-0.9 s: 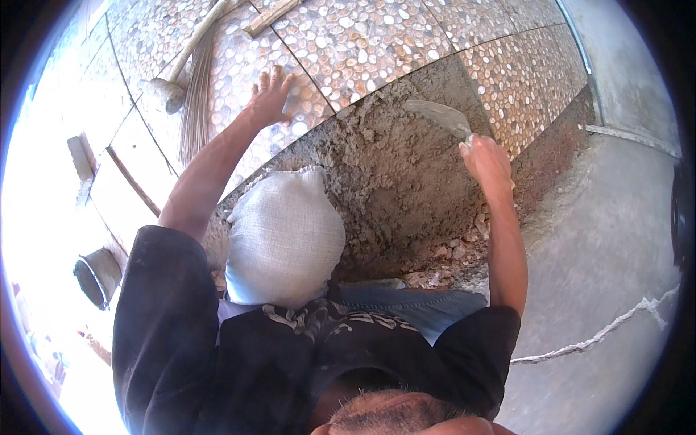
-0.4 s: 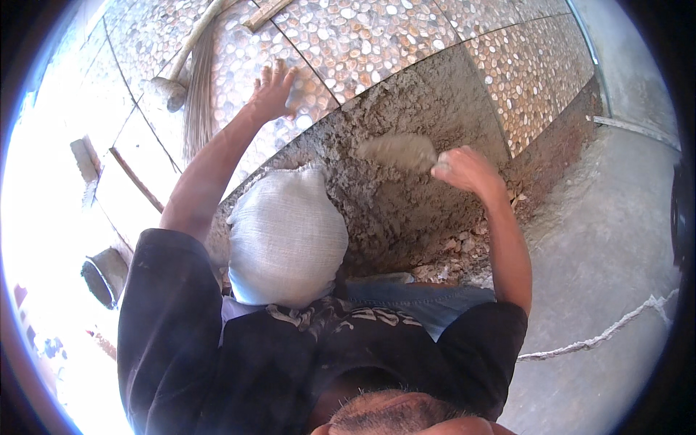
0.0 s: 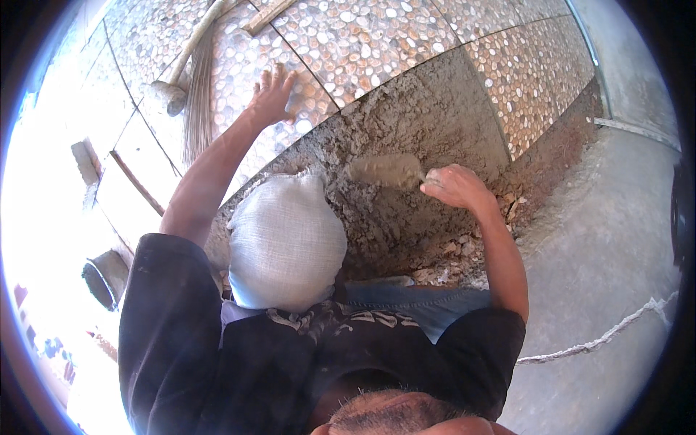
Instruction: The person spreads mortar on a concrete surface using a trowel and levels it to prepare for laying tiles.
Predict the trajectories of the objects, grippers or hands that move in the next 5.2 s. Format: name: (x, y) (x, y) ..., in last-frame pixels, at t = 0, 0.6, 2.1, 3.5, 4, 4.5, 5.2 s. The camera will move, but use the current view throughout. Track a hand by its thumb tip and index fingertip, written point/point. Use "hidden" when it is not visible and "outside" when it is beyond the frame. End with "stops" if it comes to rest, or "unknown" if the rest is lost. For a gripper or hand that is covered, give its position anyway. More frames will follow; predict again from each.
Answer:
metal trowel with wooden handle: (399, 172) (421, 118) (408, 128) (376, 152) (384, 150) (429, 111) (425, 110)
right hand: (429, 182)/(439, 179) (438, 138)/(448, 140) (409, 139)/(408, 155) (387, 167)/(393, 182) (397, 166)/(403, 172) (443, 134)/(452, 136) (453, 130)/(457, 132)

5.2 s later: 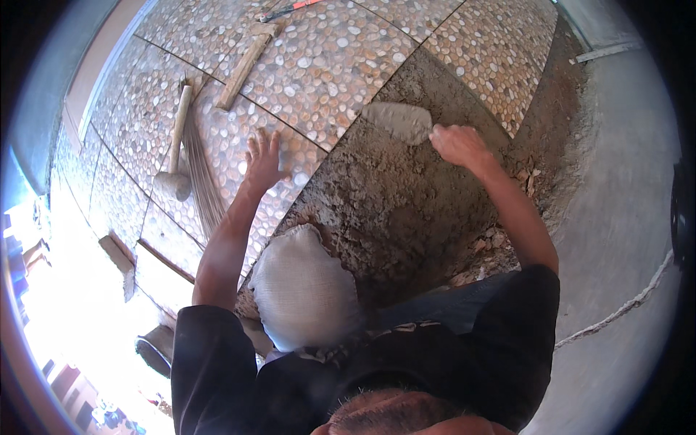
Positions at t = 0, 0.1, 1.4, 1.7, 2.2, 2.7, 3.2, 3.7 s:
metal trowel with wooden handle: (409, 123) (422, 115) (467, 99) (463, 98) (465, 115) (443, 93) (417, 116) (445, 87)
right hand: (441, 133)/(447, 132) (447, 128)/(453, 129) (478, 114)/(487, 114) (479, 115)/(487, 110) (476, 136)/(483, 137) (455, 105)/(460, 113) (429, 117)/(433, 133) (441, 81)/(446, 96)

